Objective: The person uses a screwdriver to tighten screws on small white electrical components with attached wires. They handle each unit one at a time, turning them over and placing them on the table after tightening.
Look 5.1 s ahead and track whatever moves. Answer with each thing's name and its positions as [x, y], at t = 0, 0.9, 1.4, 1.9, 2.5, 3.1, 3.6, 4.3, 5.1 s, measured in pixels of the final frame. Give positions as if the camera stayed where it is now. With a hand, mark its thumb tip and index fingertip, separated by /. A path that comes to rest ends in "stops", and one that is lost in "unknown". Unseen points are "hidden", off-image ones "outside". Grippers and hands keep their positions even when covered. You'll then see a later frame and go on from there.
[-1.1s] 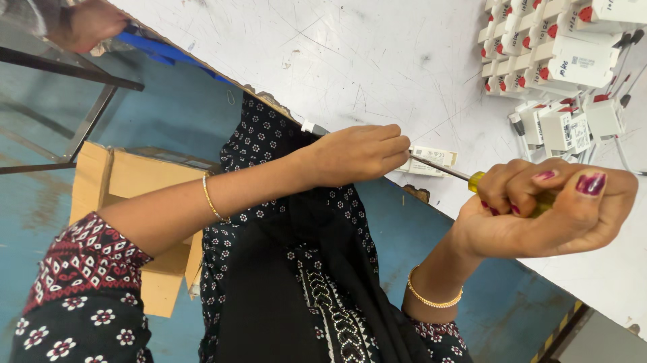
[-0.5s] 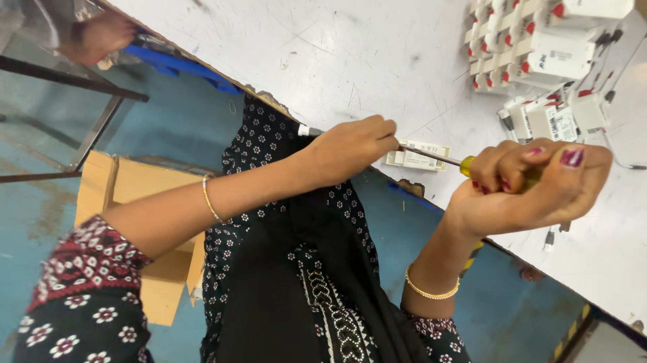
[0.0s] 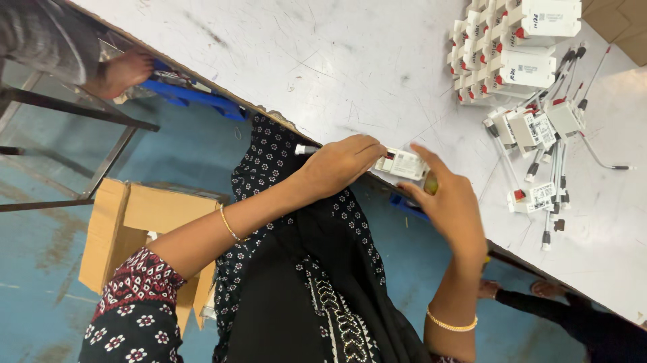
yellow-handled screwdriver: [431, 186] [432, 145] [429, 141] [421, 135] [394, 143] [390, 155] [412, 134] [413, 145] [444, 122]
white electrical unit with attached wire: [400, 163] outside outside stops
small white electrical unit: hidden hidden hidden hidden hidden hidden outside [376, 77] [377, 72]
small white electrical unit: hidden hidden hidden hidden outside outside outside [414, 100] [416, 109]
left hand: [375, 163]/[383, 151] outside outside unknown
right hand: [400, 187]/[414, 147] [417, 131]/[424, 119] [416, 127]/[422, 118] [410, 124]/[414, 117] [397, 129]/[400, 130] [395, 140]/[401, 139] [396, 121]/[408, 101] [399, 130]/[406, 124] [409, 128]/[426, 102]

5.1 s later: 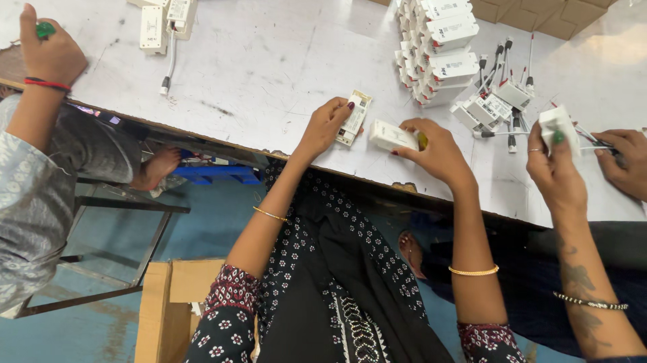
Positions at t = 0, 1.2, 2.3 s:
yellow-handled screwdriver: [422, 141] [419, 163] [538, 148]
small white electrical unit: [353, 118] [372, 120] [372, 126]
small white electrical unit: [394, 137] [379, 143] [378, 144]
left hand: [350, 107]/[355, 113] [380, 161]/[365, 94] [372, 137]/[366, 108]
right hand: [393, 154]/[401, 129] [511, 173]/[496, 158] [529, 85]/[532, 107]

